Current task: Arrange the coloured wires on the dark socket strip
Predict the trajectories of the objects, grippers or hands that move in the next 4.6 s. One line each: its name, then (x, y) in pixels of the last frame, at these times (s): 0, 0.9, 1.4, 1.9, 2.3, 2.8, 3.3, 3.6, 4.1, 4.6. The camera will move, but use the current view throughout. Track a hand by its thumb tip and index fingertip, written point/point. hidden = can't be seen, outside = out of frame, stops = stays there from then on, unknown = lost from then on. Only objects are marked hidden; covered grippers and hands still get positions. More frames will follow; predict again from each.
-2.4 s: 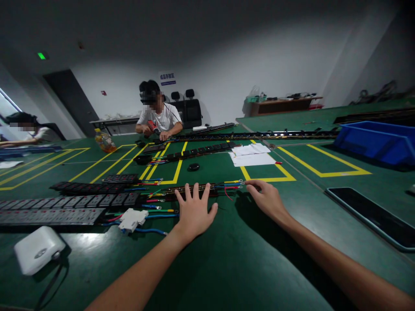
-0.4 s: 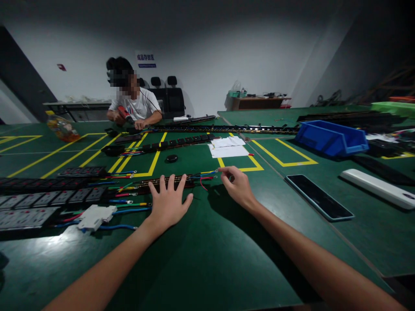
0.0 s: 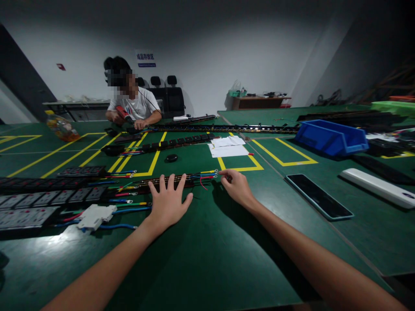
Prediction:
right hand: (223, 177)/(218, 174) (223, 175)/(218, 172) (221, 170)/(219, 177) (222, 170)/(219, 175) (220, 169)/(229, 185) unknown

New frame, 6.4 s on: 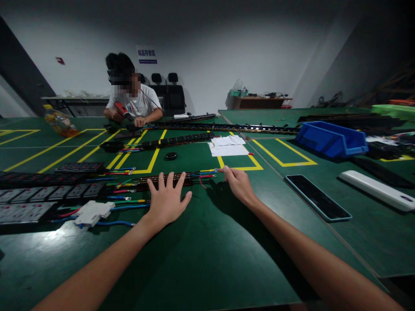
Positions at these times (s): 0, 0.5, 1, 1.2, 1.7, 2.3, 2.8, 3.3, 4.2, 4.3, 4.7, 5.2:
right hand: (224, 165)/(224, 181) (225, 166)/(221, 179) (224, 166)/(223, 182) (224, 166)/(222, 182) (224, 167)/(221, 181) (220, 173)/(218, 181) (224, 174)/(216, 168) (223, 179)/(217, 176) (218, 170)/(217, 175) (218, 171)/(218, 175) (221, 170)/(219, 170) (221, 172)/(216, 169)

